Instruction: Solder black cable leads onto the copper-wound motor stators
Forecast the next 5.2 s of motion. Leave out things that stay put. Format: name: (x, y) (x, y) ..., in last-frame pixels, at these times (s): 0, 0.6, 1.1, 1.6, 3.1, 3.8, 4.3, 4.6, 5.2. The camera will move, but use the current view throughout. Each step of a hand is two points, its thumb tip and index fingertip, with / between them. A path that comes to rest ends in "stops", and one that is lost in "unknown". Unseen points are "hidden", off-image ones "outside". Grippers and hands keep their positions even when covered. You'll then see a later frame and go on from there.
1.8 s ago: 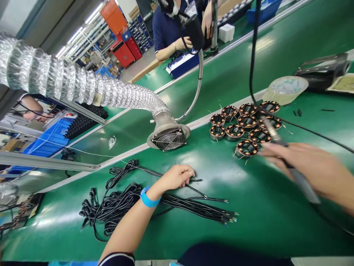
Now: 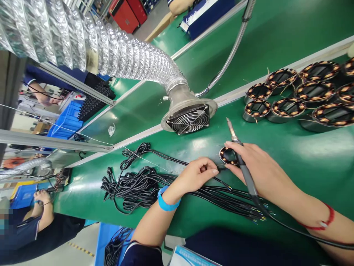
soldering iron: (243, 167) (256, 165) (258, 176) (247, 176) (264, 181) (264, 180) (262, 172) (244, 161) (279, 197)
black power cable: (143, 149) (143, 151) (141, 153) (139, 154) (151, 151) (151, 151) (147, 153) (145, 155) (150, 154)
thin silver solder wire: (105, 143) (110, 133) (108, 139) (107, 141) (130, 147) (130, 146) (127, 145) (129, 140) (129, 142)
left hand: (220, 168)/(215, 170) (212, 170)/(211, 170) (213, 171)/(210, 170) (213, 164)/(206, 177) (212, 150)/(211, 155) (212, 149)/(212, 154) (210, 150)/(210, 153) (214, 155)/(215, 160) (214, 158)/(213, 162)
right hand: (227, 160)/(223, 145) (235, 158)/(231, 142) (222, 165)/(225, 145) (215, 167)/(221, 146) (244, 172)/(237, 169) (243, 172)/(236, 167) (234, 159)/(231, 140) (222, 156)/(220, 137) (249, 183)/(248, 179)

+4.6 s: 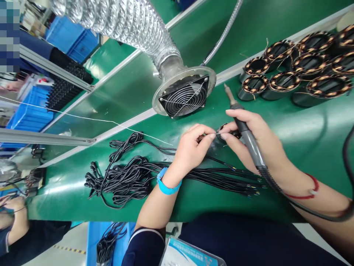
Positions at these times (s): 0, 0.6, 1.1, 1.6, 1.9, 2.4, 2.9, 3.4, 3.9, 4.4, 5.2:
soldering iron: (247, 137) (285, 168) (283, 173) (274, 161) (285, 168) (285, 172) (283, 168) (262, 150) (249, 145) (250, 145) (276, 158)
black power cable: (136, 138) (140, 137) (143, 137) (143, 137) (143, 137) (143, 137) (143, 137) (143, 137) (142, 137) (140, 140) (141, 140)
thin silver solder wire: (113, 123) (114, 126) (119, 132) (119, 128) (118, 129) (120, 129) (120, 130) (119, 130) (116, 130) (118, 121) (115, 128)
left hand: (214, 135)/(215, 139) (212, 139)/(211, 143) (212, 138)/(212, 142) (211, 138)/(212, 142) (211, 138)/(212, 142) (211, 139)/(212, 142) (211, 138)/(212, 142) (211, 138)/(213, 141) (210, 138)/(213, 141) (215, 141)/(219, 144) (211, 141)/(214, 144)
right hand: (222, 134)/(221, 113) (252, 159)/(253, 153) (252, 164)/(248, 162) (248, 154)/(244, 144) (263, 164)/(255, 152) (258, 167)/(251, 158) (257, 165)/(252, 156) (234, 140)/(228, 121) (227, 139)/(227, 120) (227, 139)/(225, 118) (243, 144)/(242, 125)

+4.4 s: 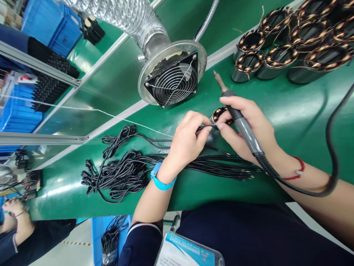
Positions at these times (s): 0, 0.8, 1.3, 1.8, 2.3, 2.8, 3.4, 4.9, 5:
soldering iron: (243, 127) (270, 138) (282, 159) (284, 153) (257, 120) (237, 121) (243, 127) (249, 119) (253, 117)
copper-wound motor stator: (222, 117) (224, 118) (224, 118) (224, 118) (223, 118) (221, 119) (223, 125) (194, 121) (171, 119)
thin silver solder wire: (100, 111) (98, 120) (104, 121) (106, 123) (99, 121) (97, 123) (90, 129) (52, 122) (39, 127)
left hand: (208, 127)/(212, 130) (205, 128)/(207, 130) (205, 127)/(207, 130) (206, 127)/(208, 129) (206, 127)/(208, 129) (208, 128)/(205, 128) (212, 122)/(208, 126) (175, 118)/(178, 123) (155, 112)/(158, 117)
right hand: (220, 124)/(216, 100) (236, 127)/(235, 105) (252, 150)/(251, 147) (251, 148)/(253, 140) (228, 119)/(219, 99) (219, 123)/(211, 102) (221, 128)/(214, 109) (227, 116)/(223, 98) (230, 115)/(224, 100)

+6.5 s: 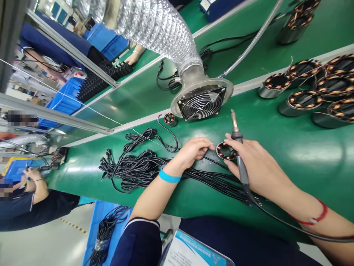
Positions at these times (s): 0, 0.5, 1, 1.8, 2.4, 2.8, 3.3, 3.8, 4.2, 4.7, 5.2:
soldering iron: (240, 159) (242, 157) (248, 156) (284, 157) (266, 155) (256, 159) (272, 153) (284, 161) (283, 162) (281, 159) (273, 154)
copper-wound motor stator: (226, 151) (229, 149) (233, 147) (245, 140) (237, 140) stops
black power cable: (210, 160) (214, 160) (220, 164) (226, 157) (218, 159) (222, 155) (210, 146) (209, 145) stops
thin silver solder wire: (108, 118) (119, 114) (122, 121) (123, 116) (120, 127) (122, 125) (124, 129) (134, 125) (138, 125) (139, 126) (136, 125)
left hand: (212, 144)/(213, 148) (221, 148)/(212, 153) (222, 157)/(217, 161) (226, 157)/(220, 160) (220, 146)/(213, 147) (236, 153)/(223, 147) (224, 145)/(221, 148) (220, 140)/(220, 143) stops
right hand: (226, 158)/(220, 143) (229, 155)/(223, 143) (231, 153)/(228, 138) (251, 150)/(251, 131) (232, 151)/(238, 133) (227, 156)/(234, 136) (244, 144)/(242, 126) (264, 156)/(261, 152) (263, 159)/(261, 154) (261, 158)/(261, 153) (249, 152)/(256, 132)

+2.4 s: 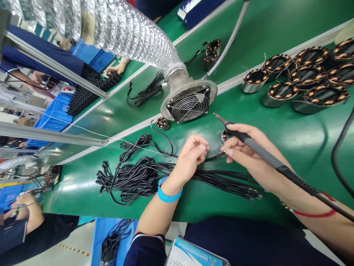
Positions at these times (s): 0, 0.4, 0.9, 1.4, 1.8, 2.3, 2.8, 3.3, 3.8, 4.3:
soldering iron: (256, 148) (247, 153) (261, 145) (273, 151) (273, 152) (270, 149) (262, 145) (251, 143) (252, 141) (237, 141)
black power cable: (213, 157) (216, 153) (205, 145) (204, 144) (204, 143) (205, 142) (204, 142) (206, 145) stops
thin silver solder wire: (111, 137) (112, 135) (115, 139) (126, 134) (130, 133) (131, 134) (128, 133) (125, 129) (127, 126) (125, 130)
left hand: (212, 144)/(206, 146) (228, 149)/(215, 144) (217, 143)/(215, 146) (213, 138)/(213, 141) (212, 138)/(213, 140) (213, 137)/(213, 139) (212, 136)/(212, 139) (215, 139)/(213, 144) (218, 142)/(218, 146) (212, 142)/(213, 145)
right hand: (225, 148)/(227, 129) (221, 153)/(224, 133) (235, 139)/(230, 122) (254, 148)/(252, 145) (255, 152)/(252, 147) (253, 151)/(252, 146) (241, 146)/(244, 126) (227, 138)/(223, 120) (224, 139)/(222, 121) (223, 136)/(217, 122)

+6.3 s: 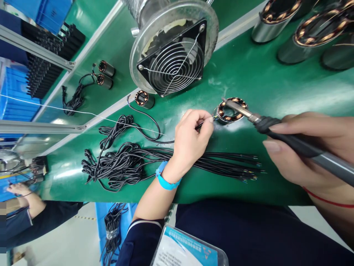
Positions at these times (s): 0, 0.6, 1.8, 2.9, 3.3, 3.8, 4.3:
soldering iron: (276, 136) (247, 119) (253, 126) (286, 149) (299, 158) (292, 159) hidden
thin silver solder wire: (93, 114) (93, 113) (86, 111) (94, 121) (97, 120) (100, 120) (96, 120)
left hand: (208, 118)/(210, 123) (208, 117)/(210, 123) (214, 124)/(218, 124) (213, 125)/(213, 130) (213, 125)/(213, 129) stops

